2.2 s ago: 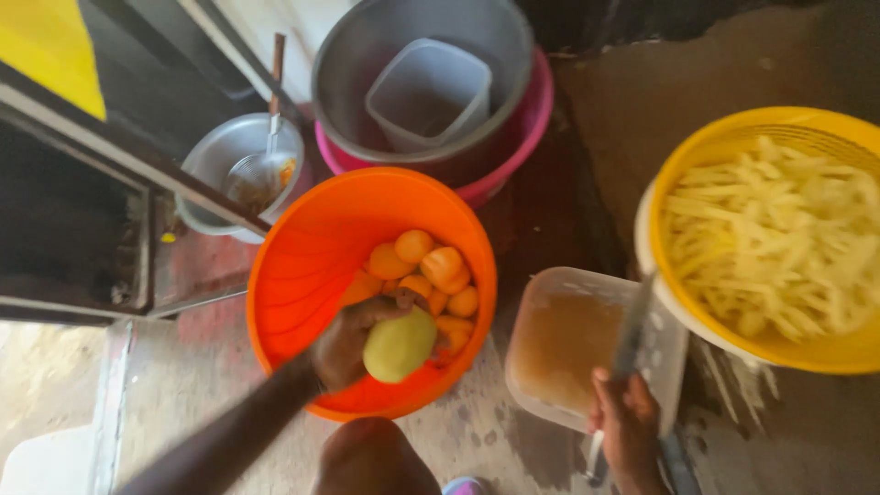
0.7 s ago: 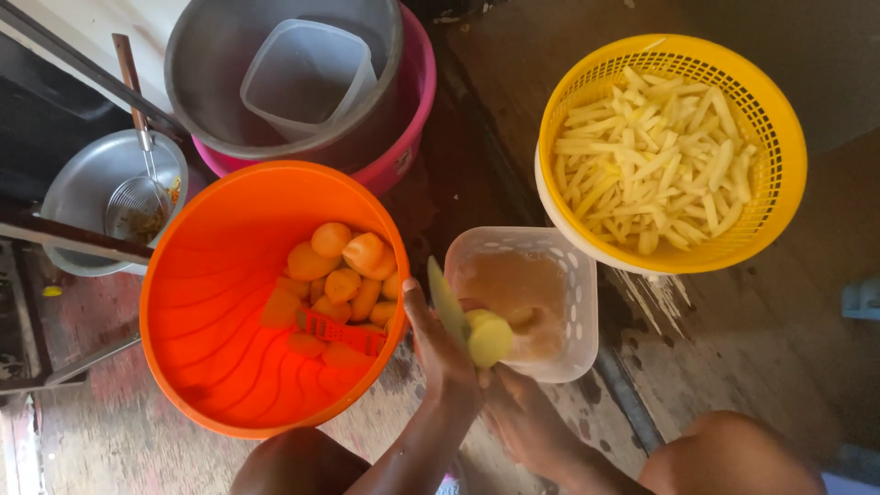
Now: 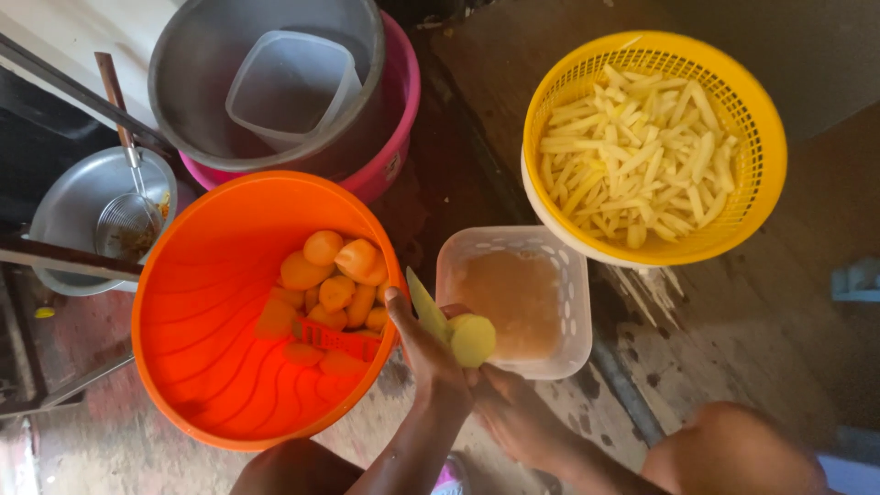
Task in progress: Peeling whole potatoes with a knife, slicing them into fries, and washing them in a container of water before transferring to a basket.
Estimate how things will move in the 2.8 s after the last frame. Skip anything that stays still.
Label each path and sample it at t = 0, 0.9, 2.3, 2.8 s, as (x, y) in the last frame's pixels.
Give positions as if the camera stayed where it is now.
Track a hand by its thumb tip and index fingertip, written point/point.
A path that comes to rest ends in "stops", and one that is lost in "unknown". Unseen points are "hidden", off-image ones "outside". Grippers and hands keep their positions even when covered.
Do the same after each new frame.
kitchen knife: (433, 316) (494, 311) (479, 311) (454, 305)
peeled potato: (472, 340) (459, 342) (460, 342) (481, 316)
left hand: (383, 294)/(467, 307) (379, 294)/(456, 312) (397, 293)/(468, 317) (444, 294)/(477, 293)
right hand: (479, 353)/(486, 387) (480, 338)/(489, 361) (470, 352)/(473, 363) (487, 332)/(499, 398)

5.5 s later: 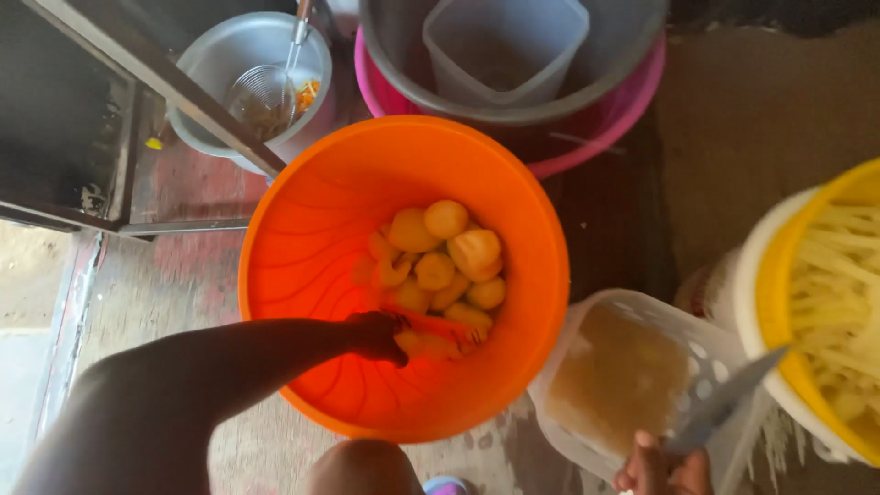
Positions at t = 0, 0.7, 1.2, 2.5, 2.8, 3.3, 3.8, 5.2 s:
kitchen knife: (704, 419) (697, 428) (678, 412) (692, 431) (631, 416) (666, 428) (636, 405) (576, 423)
peeled potato: hidden hidden (503, 412) (651, 468) (615, 467) (616, 461) (604, 451) (614, 455)
red plastic peeler: (437, 327) hidden hidden (449, 360) stops
left hand: (403, 364)/(404, 326) (478, 332)/(507, 296) (509, 425)/(527, 347) (615, 355)/(661, 432) (566, 359)/(618, 433) (559, 353)/(626, 429) (548, 352)/(602, 417) (556, 349)/(601, 413)
right hand: (646, 435)/(653, 461) (652, 430)/(671, 475) (658, 453)/(630, 466) (678, 475)/(663, 483) (602, 486)/(583, 458) (645, 467)/(624, 460) (629, 472)/(581, 450) (610, 463)/(588, 473)

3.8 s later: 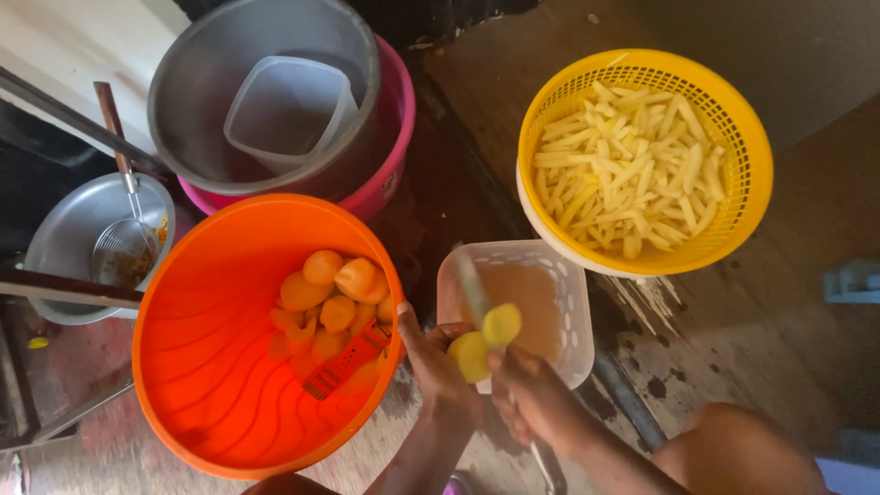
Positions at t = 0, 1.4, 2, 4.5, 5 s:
kitchen knife: (483, 313) (455, 350) (472, 337) hidden (536, 304)
left hand: (400, 310)/(460, 334) (401, 304)/(459, 331) (395, 311)/(453, 343) (395, 374)/(416, 341) (328, 361)/(380, 307)
right hand: (489, 360)/(471, 368) (484, 363)/(484, 381) (478, 384)/(494, 406) unknown

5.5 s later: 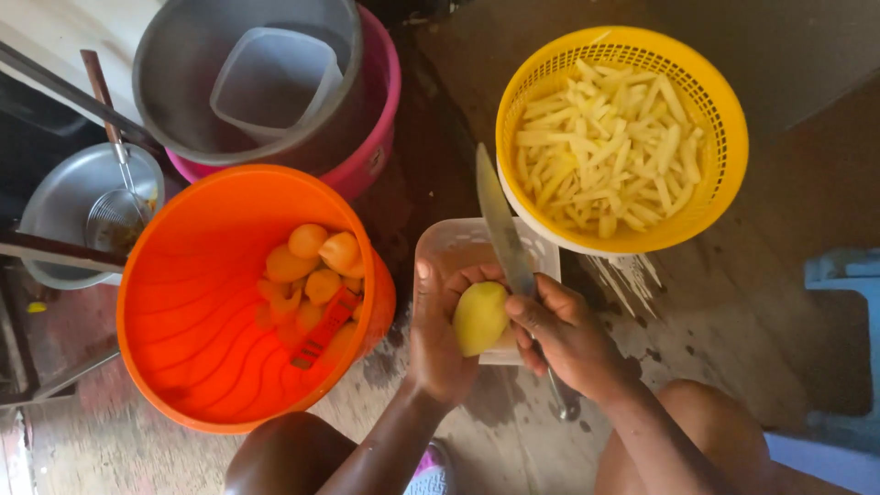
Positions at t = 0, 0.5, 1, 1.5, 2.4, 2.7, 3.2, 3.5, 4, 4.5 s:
kitchen knife: (516, 268) (413, 307) (453, 287) (472, 289) (457, 302) (444, 292) (414, 308) (435, 290) (464, 309) (429, 293)
peeled potato: (480, 318) (447, 320) (438, 330) (439, 327) (434, 330) (439, 330) (439, 330) (454, 314) (447, 317) (453, 326)
left hand: (419, 263)/(503, 280) (365, 280)/(455, 283) (359, 286)/(450, 305) (358, 283)/(456, 290) (368, 290)/(431, 302) (377, 285)/(429, 312) (382, 282)/(445, 284) (451, 302)/(447, 300) (448, 307)/(452, 286) (427, 285)/(428, 277)
right hand: (509, 299)/(530, 320) (438, 371)/(433, 383) (452, 342)/(448, 354) (462, 316)/(483, 330) (451, 327)/(459, 348) (435, 349)/(437, 364) (431, 360)/(458, 406) (445, 327)/(463, 382) (447, 345)/(459, 364) (454, 361)/(473, 400)

